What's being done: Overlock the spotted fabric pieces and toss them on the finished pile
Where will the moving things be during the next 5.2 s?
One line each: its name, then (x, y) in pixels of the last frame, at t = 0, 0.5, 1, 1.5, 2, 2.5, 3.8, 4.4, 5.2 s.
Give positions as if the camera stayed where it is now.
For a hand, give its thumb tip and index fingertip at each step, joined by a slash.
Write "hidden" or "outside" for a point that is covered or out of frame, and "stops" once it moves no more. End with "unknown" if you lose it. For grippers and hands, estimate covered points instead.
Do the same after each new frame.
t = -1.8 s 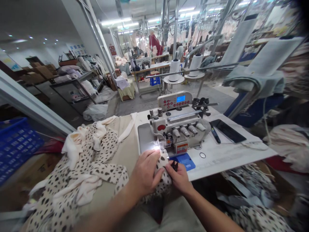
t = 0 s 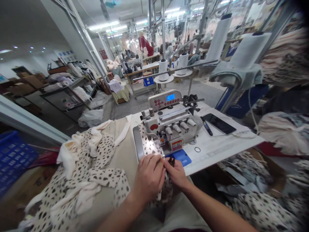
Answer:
cream spotted fabric piece: (152, 147) (150, 147) (156, 152) (159, 177) (157, 175) (156, 171) (158, 173) (147, 187) (149, 173)
black thread snips: (172, 161) (172, 161) (171, 163) (168, 166) (169, 164) (168, 165) (172, 163) (172, 164) (166, 171)
left hand: (163, 169)/(165, 160) (163, 169)/(165, 160) (161, 169)/(164, 160) (155, 162)/(160, 156) (155, 156)/(156, 149) (153, 153)/(154, 149) (158, 159)/(159, 159) (157, 156)/(154, 161) (134, 194)/(135, 192)
right hand: (164, 161)/(161, 165) (163, 161)/(161, 165) (162, 163)/(160, 165) (157, 170)/(158, 170) (158, 166)/(158, 169) (156, 167)/(159, 171) (161, 164)/(160, 165) (160, 163)/(161, 164) (153, 171)/(157, 171)

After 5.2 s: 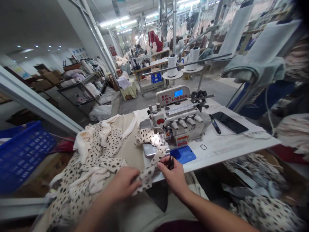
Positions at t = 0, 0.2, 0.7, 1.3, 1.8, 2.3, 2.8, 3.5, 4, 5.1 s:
cream spotted fabric piece: (154, 164) (155, 165) (162, 165) (160, 182) (161, 175) (159, 172) (162, 171) (167, 176) (157, 154) (154, 142)
black thread snips: (170, 163) (170, 168) (175, 164) (171, 164) (171, 163) (171, 159) (177, 156) stops
left hand: (140, 181)/(140, 179) (139, 183)/(139, 187) (161, 202)/(163, 204) (162, 158)/(168, 155) (161, 155)/(166, 152) (161, 152)/(164, 149) (161, 149)/(162, 143) (167, 160)/(170, 154) (149, 169)/(153, 165) (164, 160)/(169, 153)
right hand: (158, 162)/(162, 163) (158, 166)/(159, 165) (165, 163)/(170, 164) (163, 162)/(163, 165) (163, 161)/(162, 162) (163, 158)/(162, 160) (168, 155)/(167, 159) (168, 154)/(166, 157) (167, 156)/(166, 157) (168, 155)/(166, 160)

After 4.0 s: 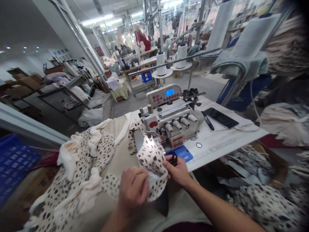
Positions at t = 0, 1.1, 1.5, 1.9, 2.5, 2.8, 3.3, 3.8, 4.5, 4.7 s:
cream spotted fabric piece: (153, 160) (148, 147) (146, 144) (145, 142) (148, 144) (147, 144) (142, 137) (136, 131) (135, 131) (136, 140)
left hand: (146, 178)/(149, 174) (161, 166)/(165, 158) (163, 165)/(166, 158) (163, 164)/(166, 157) (163, 164)/(166, 158) (163, 164)/(166, 158) (161, 163)/(165, 156) (151, 147)/(154, 145) (142, 144)/(141, 144) (142, 149)/(138, 144)
right hand: (163, 161)/(163, 162) (164, 160)/(163, 165) (165, 158)/(163, 163) (165, 158)/(164, 164) (165, 157)/(164, 164) (165, 158)/(164, 164) (164, 156)/(164, 163) (163, 155)/(165, 164) (163, 162)/(166, 169) (162, 164)/(165, 170)

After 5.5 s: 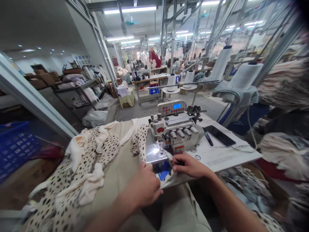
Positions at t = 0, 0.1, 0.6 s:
cream spotted fabric piece: (142, 151) (143, 154) (167, 184)
black thread snips: (180, 163) (181, 164) (223, 180)
left hand: (163, 193)/(155, 190) (162, 192)/(154, 189) (149, 180)/(145, 187)
right hand: (173, 169)/(177, 170) (174, 170)/(178, 171) (208, 180)/(212, 183)

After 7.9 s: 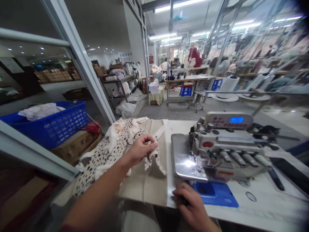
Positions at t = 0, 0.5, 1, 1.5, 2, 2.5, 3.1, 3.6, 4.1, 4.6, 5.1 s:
black thread snips: hidden hidden hidden hidden hidden hidden (158, 177) (191, 183) (200, 186) (210, 186) (216, 191)
cream spotted fabric piece: (154, 158) (149, 169) (147, 172) (143, 174) (148, 173) (152, 174) (149, 170) (176, 182) (183, 182) (193, 182) (164, 174)
left hand: (157, 144)/(155, 144) (137, 168)/(141, 166) (105, 154)/(103, 153) (117, 141)/(116, 128) (111, 170)/(113, 162) (141, 171)/(139, 170) (132, 162)/(129, 163) (178, 178)/(174, 177) (184, 175)/(185, 170) (196, 176)/(193, 175) (198, 173)/(199, 178)
right hand: (180, 199)/(174, 196) (167, 194)/(161, 183) (171, 197)/(169, 189) (166, 197)/(166, 183) (167, 196)/(168, 186) (161, 199)/(161, 195) (151, 173)/(150, 175) (179, 179)/(176, 181) (189, 180)/(183, 178) (197, 181)/(195, 188) (203, 177)/(198, 183)

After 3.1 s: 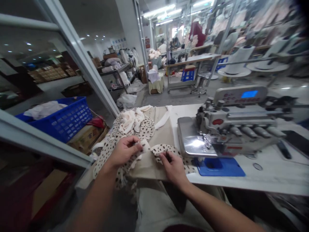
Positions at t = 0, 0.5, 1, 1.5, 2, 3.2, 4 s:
black thread snips: (168, 157) (201, 158) (210, 159) (219, 159) (225, 163) hidden hidden
cream spotted fabric piece: (159, 151) (187, 159) (194, 157) (203, 157) (174, 153) stops
left hand: (143, 145)/(140, 146) (188, 155)/(184, 155) (194, 152)/(194, 147) (206, 151)/(203, 151) (207, 149)/(208, 153) (211, 159)/(217, 156) (209, 156)/(215, 151)
right hand: (161, 155)/(160, 157) (190, 155)/(186, 158) (200, 155)/(193, 155) (207, 156)/(205, 162) (212, 153)/(207, 158) (224, 153)/(229, 161) (222, 148)/(225, 156)

